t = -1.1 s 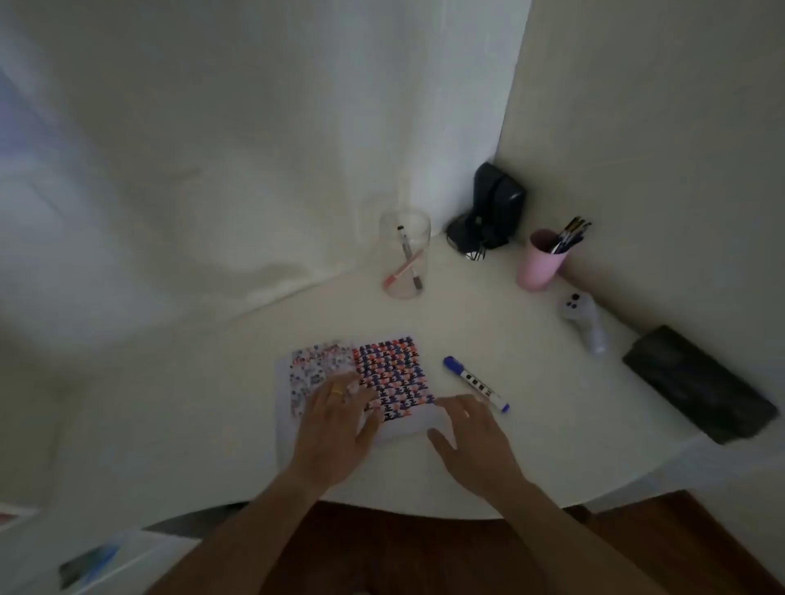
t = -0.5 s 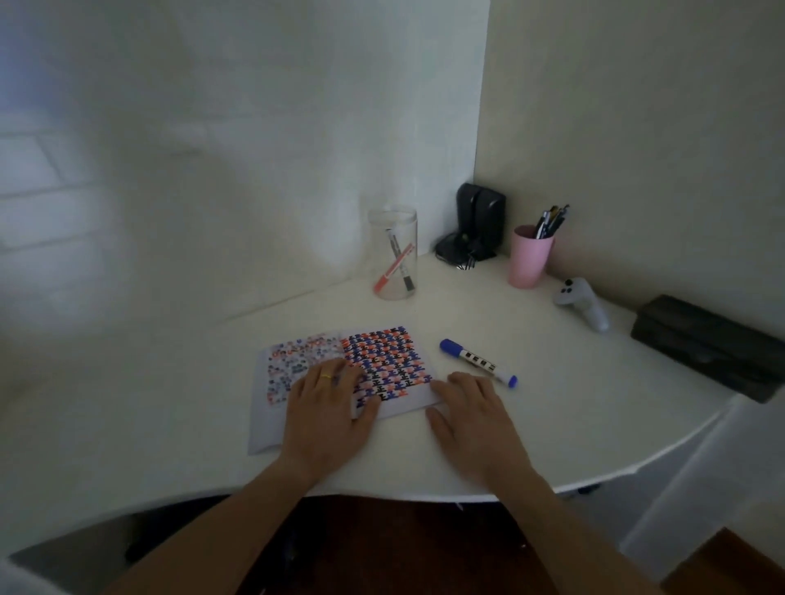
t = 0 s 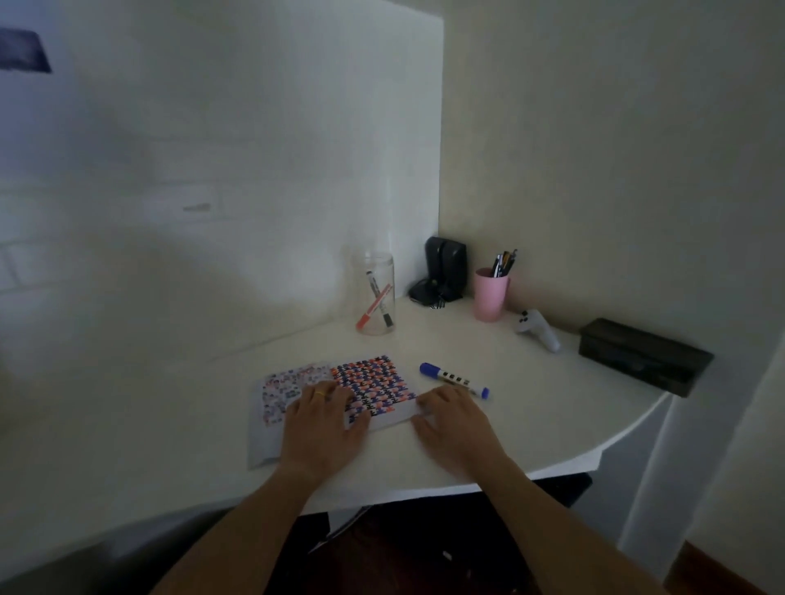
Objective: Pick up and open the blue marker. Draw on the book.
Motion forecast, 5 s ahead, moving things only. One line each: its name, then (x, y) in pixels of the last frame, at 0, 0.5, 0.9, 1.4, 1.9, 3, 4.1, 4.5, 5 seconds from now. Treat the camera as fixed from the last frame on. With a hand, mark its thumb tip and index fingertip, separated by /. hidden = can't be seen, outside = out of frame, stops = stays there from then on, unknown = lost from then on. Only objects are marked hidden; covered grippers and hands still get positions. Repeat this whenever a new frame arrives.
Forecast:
white marker with blue end: (457, 382) (448, 375) (394, 339) (402, 335) (401, 336) (437, 371) (433, 377) stops
blue marker cap: (429, 369) (427, 368) (365, 336) (370, 352) (379, 356) (364, 389) stops
left hand: (363, 411)/(348, 400) (366, 409)/(350, 396) (365, 368)/(347, 356) (371, 351)/(373, 341) (369, 340)/(370, 367) (369, 388)/(371, 384) stops
right hand: (418, 415)/(420, 402) (450, 379)/(449, 369) (391, 345)/(397, 333) (384, 337)/(376, 341) (382, 335)/(376, 349) (407, 384)/(406, 384) (404, 392)/(404, 392) (408, 391)/(408, 392) (403, 392)/(401, 391)

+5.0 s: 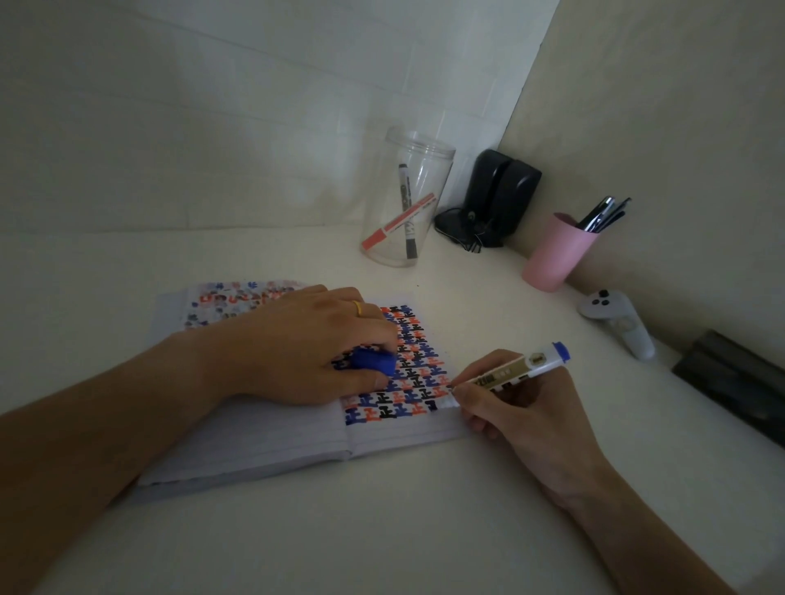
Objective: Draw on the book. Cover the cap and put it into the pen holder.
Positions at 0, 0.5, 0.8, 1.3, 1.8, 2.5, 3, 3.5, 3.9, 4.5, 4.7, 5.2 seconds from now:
white marker with blue end: (508, 374) (517, 369) (502, 289) (476, 295) (456, 295) (458, 292) (453, 291) (503, 140) (433, 116) (414, 214) stops
blue marker cap: (373, 362) (374, 362) (373, 361) (365, 290) (368, 288) (389, 300) (409, 323) (444, 181) (411, 160) (387, 243) stops
left hand: (394, 377)/(398, 358) (396, 376)/(400, 356) (397, 374)/(402, 352) (369, 274)/(384, 275) (369, 292)/(379, 271) (400, 300)/(402, 282) (415, 332)/(403, 303) (360, 285)/(365, 277) (354, 288)/(358, 277) (355, 292)/(357, 281) (361, 301)/(362, 288) (380, 345)/(379, 327)
right hand: (454, 389)/(455, 390) (467, 382)/(466, 386) (462, 288)/(457, 289) (479, 285)/(458, 279) (457, 291)/(448, 286) (466, 294)/(445, 280) (454, 284)/(472, 263) (498, 142)/(546, 107) (453, 100)/(456, 74) (446, 125)/(440, 134) (443, 214)/(439, 211) (456, 349)/(455, 346)

